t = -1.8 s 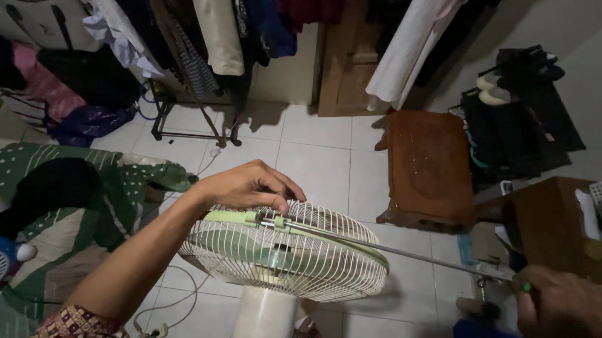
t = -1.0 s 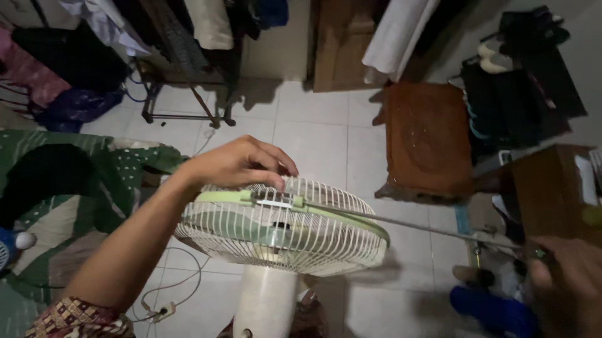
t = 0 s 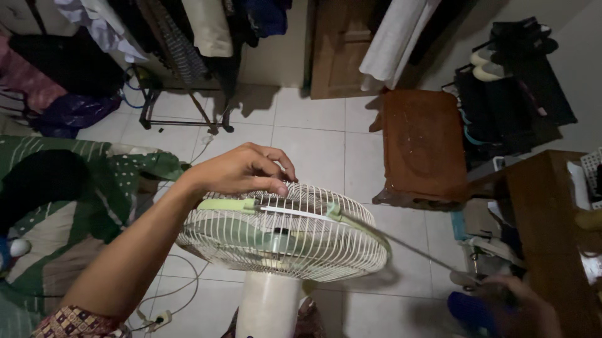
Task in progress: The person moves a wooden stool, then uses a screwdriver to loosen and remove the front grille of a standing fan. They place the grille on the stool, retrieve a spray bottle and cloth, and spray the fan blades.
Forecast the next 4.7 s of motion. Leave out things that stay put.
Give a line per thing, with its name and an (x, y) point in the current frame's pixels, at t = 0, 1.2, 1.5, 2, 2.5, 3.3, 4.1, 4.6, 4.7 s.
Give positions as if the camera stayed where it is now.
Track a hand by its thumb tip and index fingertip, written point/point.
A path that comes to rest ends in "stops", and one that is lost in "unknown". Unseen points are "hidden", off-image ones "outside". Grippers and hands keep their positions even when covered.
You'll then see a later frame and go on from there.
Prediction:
long green-handled screwdriver: (428, 257) (421, 246) (400, 243) (356, 236) (362, 224) (380, 272) (403, 311) (433, 293) (440, 297)
white wire front fan grille: (296, 195) (286, 190) (281, 191) (285, 192) (283, 193) (257, 189) (190, 232) (165, 250) (166, 250)
light green plastic grille rim band: (357, 223) (357, 223) (357, 223) (350, 260) (351, 260) outside outside outside outside
left hand: (282, 196)/(284, 194) (283, 190)/(265, 180) (285, 188)/(267, 181) (285, 188)/(266, 180) (284, 186)/(266, 178) (254, 164)/(244, 165) (168, 197)/(160, 199) (144, 215)/(135, 221) (144, 217)/(135, 222)
right hand: (491, 292)/(489, 280) (450, 287)/(457, 279) (429, 273)/(432, 250) (394, 264)/(393, 237) (357, 289)/(368, 274) (374, 312)/(385, 306) (388, 333)/(390, 323) (398, 314)/(396, 312) (406, 322)/(410, 319)

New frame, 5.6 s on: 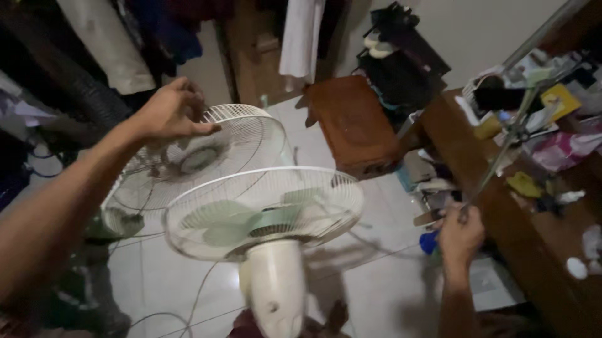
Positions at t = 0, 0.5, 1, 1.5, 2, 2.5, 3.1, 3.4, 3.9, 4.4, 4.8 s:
long green-handled screwdriver: (495, 163) (528, 132) (589, 98) (538, 74) (506, 59) (484, 49) (427, 81) (407, 101) (385, 107) (367, 113) (354, 123)
white wire front fan grille: (199, 160) (274, 117) (323, 93) (332, 74) (327, 72) (338, 97) (335, 118) (345, 125) (342, 125) (336, 123) (334, 123)
light green plastic grille rim band: (442, 230) (458, 189) (502, 164) (505, 174) (489, 115) (428, 92) (389, 107) (376, 119) (391, 112) (383, 115) (310, 76)
left hand: (213, 132)/(197, 120) (301, 56)/(274, 55) (352, 6)/(330, 22) outside/(325, 7) (313, 5)/(304, 26) (316, 74)/(321, 84) (312, 107)/(317, 112) (321, 116)/(324, 120) (321, 127)/(321, 131) (322, 132)/(318, 138) (327, 134)/(318, 141)
right hand: (454, 205)/(451, 209) (485, 163)/(482, 168) (550, 122)/(545, 129) (578, 98)/(573, 100) (539, 61)/(538, 61) (451, 70)/(450, 74) (412, 99)/(411, 100) (395, 113)/(397, 116) (386, 120)/(385, 123) (380, 125)/(379, 127) (367, 134)/(366, 135)

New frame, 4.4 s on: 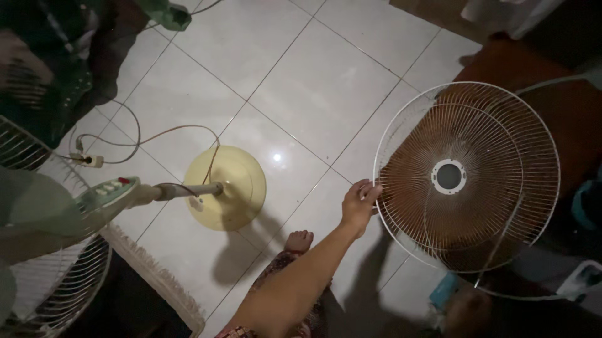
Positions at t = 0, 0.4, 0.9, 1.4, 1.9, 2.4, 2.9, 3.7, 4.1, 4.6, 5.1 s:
long green-handled screwdriver: (496, 246) (451, 232) (346, 176) (260, 114) (257, 100) (297, 45) (294, 6) outside outside (85, 25) (74, 47)
light green plastic grille rim band: (503, 296) (524, 78) (524, 78) (524, 78) hidden hidden hidden hidden hidden hidden hidden
left hand: (379, 188)/(371, 181) (374, 205)/(358, 189) (339, 207)/(335, 200) (258, 143)/(262, 140) (260, 118)/(265, 121) (286, 66)/(286, 68) (287, 25)/(282, 28) (247, 10)/(248, 14) (192, 2)/outside (125, 22)/(121, 14) (87, 31)/(89, 29)
right hand: (476, 287)/(470, 285) (434, 272)/(431, 269) (338, 227)/(345, 215) (285, 166)/(285, 164) (301, 92)/(300, 92) (341, 37)/(343, 33) (347, 19)/(350, 16) (317, 20)/(316, 22) outside (130, 14)/(132, 20) (90, 22)/(92, 27)

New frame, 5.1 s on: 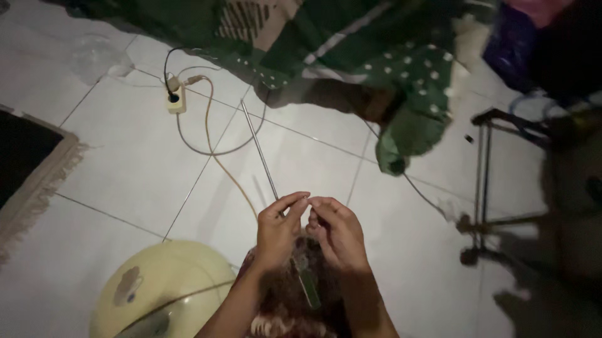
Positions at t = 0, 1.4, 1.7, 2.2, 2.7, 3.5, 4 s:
long green-handled screwdriver: (273, 190) (280, 144) (287, 144) (246, 135) (98, 172) hidden hidden
small metal screw: hidden hidden hidden (283, 134) (205, 167) hidden hidden
left hand: (304, 205)/(308, 199) (296, 151)/(301, 151) (300, 153)/(301, 152) (272, 137)/(279, 137) (174, 168)/(201, 167) unknown
right hand: (319, 204)/(313, 205) (325, 97)/(326, 101) (314, 121)/(316, 126) (284, 135)/(284, 133) (218, 173)/(213, 167) unknown

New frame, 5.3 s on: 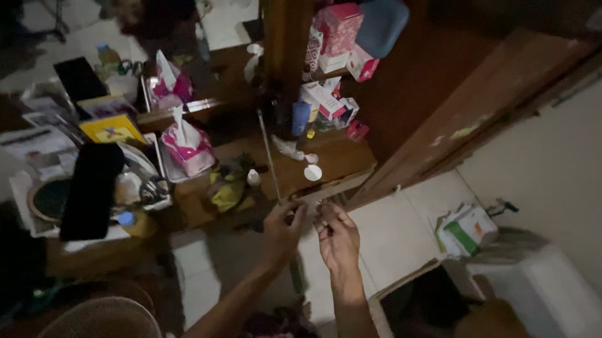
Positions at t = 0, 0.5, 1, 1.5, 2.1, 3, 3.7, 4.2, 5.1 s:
long green-handled screwdriver: (277, 192) (265, 169) (259, 177) (264, 178) (270, 179) (280, 202) outside (230, 322) outside
small metal screw: (319, 203) (294, 191) (276, 183) (275, 181) (278, 181) hidden hidden hidden hidden
left hand: (304, 208)/(304, 202) (292, 183)/(290, 179) (276, 186)/(273, 181) (275, 191)/(271, 180) (279, 192)/(273, 180) (300, 205)/(289, 203) (280, 327)/(269, 323) outside outside
right hand: (327, 210)/(326, 205) (306, 184)/(304, 182) (283, 184)/(281, 183) (282, 182)/(281, 178) (284, 184)/(282, 180) (296, 143)/(290, 133) (317, 318)/(313, 325) (249, 326)/(252, 328) outside

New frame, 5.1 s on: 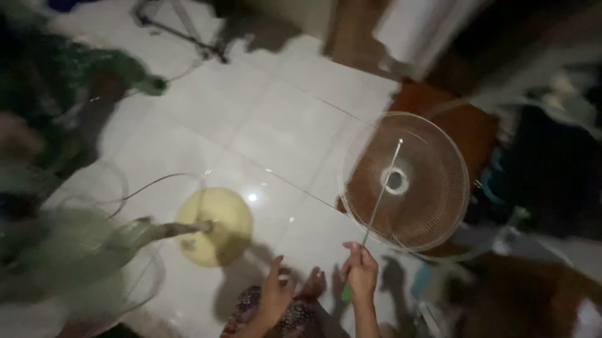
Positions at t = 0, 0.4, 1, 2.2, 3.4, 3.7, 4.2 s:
long green-handled screwdriver: (372, 221) (212, 176) (204, 208) outside (225, 207) (218, 213) (309, 219)
standing fan with green blades: (85, 253) (85, 253) (44, 201) outside (8, 218) (4, 213) (4, 213)
left hand: (292, 278)/(279, 257) outside outside outside outside outside (256, 288)/(254, 267)
right hand: (353, 244)/(342, 245) (215, 230)/(204, 232) (166, 290)/(161, 282) outside (164, 250)/(177, 238) (169, 254)/(176, 241) (300, 244)/(297, 236)

